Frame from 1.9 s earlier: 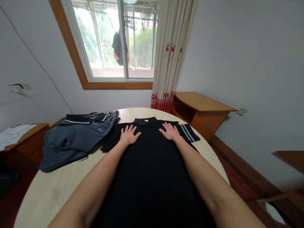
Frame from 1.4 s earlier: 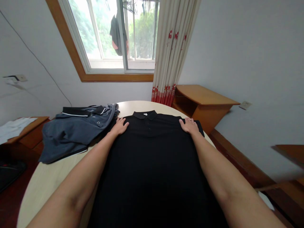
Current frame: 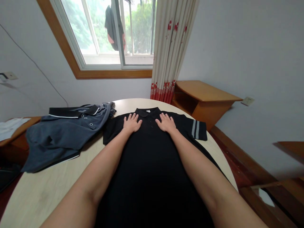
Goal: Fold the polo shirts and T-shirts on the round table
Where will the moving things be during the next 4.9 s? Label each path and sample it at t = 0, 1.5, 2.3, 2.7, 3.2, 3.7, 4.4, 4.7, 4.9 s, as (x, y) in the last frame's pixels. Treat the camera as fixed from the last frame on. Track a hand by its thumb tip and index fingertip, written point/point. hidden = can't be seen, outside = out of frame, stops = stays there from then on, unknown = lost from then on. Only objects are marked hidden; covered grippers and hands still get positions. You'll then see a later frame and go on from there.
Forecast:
left hand: (142, 120)/(139, 115) (128, 111)/(126, 110) (129, 119)/(126, 115) (122, 115)/(122, 112) (133, 123)/(128, 117) (136, 126)/(131, 120) (134, 128)/(130, 123) stops
right hand: (156, 119)/(160, 115) (153, 130)/(154, 126) (153, 130)/(154, 126) (153, 130)/(154, 126) (153, 130)/(154, 126) (153, 129)/(154, 125) (196, 128)/(203, 124) unknown

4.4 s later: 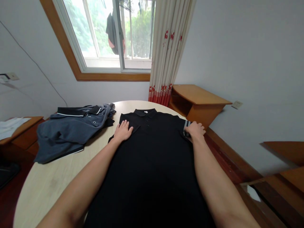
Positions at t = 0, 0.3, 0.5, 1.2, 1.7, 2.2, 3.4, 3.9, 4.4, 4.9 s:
left hand: (132, 127)/(129, 122) (132, 127)/(129, 122) (132, 127)/(129, 122) (132, 127)/(129, 122) (132, 127)/(128, 122) (133, 127)/(130, 121) (139, 130)/(139, 124) (122, 146)/(120, 136) (110, 162)/(108, 150) (122, 181)/(123, 163)

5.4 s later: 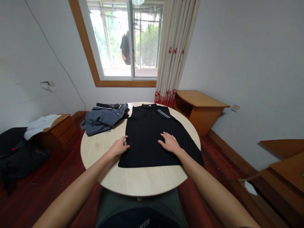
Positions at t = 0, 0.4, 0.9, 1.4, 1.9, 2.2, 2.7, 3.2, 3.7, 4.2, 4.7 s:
black polo shirt with striped sleeve: (154, 134) (157, 134) (158, 134) (158, 130) (163, 131) (162, 134) (156, 131) (158, 130) stops
left hand: (129, 146)/(128, 138) (140, 138)/(141, 134) (131, 117)/(130, 120) unknown
right hand: (159, 141)/(161, 135) (145, 136)/(144, 134) (134, 142)/(136, 143) (145, 143)/(147, 143) (158, 146)/(154, 147) (160, 147)/(155, 148) (158, 144)/(152, 143) (159, 143)/(154, 147) (157, 129)/(156, 130) (146, 133)/(144, 128) (141, 139)/(139, 132)

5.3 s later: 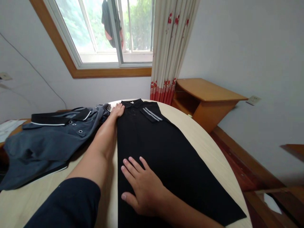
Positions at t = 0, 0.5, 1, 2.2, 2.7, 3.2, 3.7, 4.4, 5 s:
black polo shirt with striped sleeve: (153, 149) (153, 149) (153, 149) (142, 167) (134, 173) (133, 174) (127, 173) (130, 163) (131, 164)
left hand: (123, 106)/(122, 103) (125, 120)/(127, 116) (127, 176)/(135, 156) outside outside/(200, 217) (166, 216)/(168, 209) outside outside outside
right hand: (118, 198)/(120, 168) (119, 197)/(120, 169) (121, 206)/(115, 204) (176, 167)/(183, 168) (162, 166)/(163, 159) (163, 156)/(162, 153) unknown

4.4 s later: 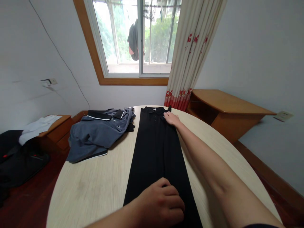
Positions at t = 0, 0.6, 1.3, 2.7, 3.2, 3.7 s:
black polo shirt with striped sleeve: (159, 157) (160, 158) (160, 158) (160, 158) (160, 158) (167, 163)
left hand: (181, 222)/(172, 220) outside/(168, 225) (169, 199)/(169, 173) outside/(177, 179) (179, 214)/(175, 174) (136, 181)/(151, 175)
right hand: (165, 113)/(165, 113) (156, 120)/(158, 116) (161, 132)/(160, 126) (170, 121)/(170, 118) (169, 148)/(170, 138) (195, 169)/(183, 159)

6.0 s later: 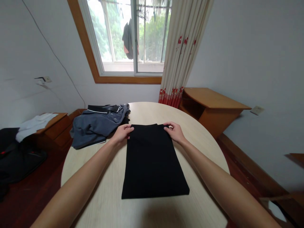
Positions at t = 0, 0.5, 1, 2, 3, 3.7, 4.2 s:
black polo shirt with striped sleeve: (152, 160) (150, 156) (151, 157) (151, 157) (151, 160) (149, 139) (150, 141)
left hand: (137, 127)/(134, 128) (134, 127)/(131, 125) (137, 134)/(137, 127) (146, 135)/(145, 128) (124, 181)/(138, 180) (134, 141)/(131, 131) (135, 144)/(131, 136)
right hand: (164, 127)/(162, 125) (159, 126)/(157, 125) (153, 135)/(153, 128) (149, 135)/(149, 128) (176, 171)/(167, 167) (167, 139)/(167, 135) (164, 138)/(169, 141)

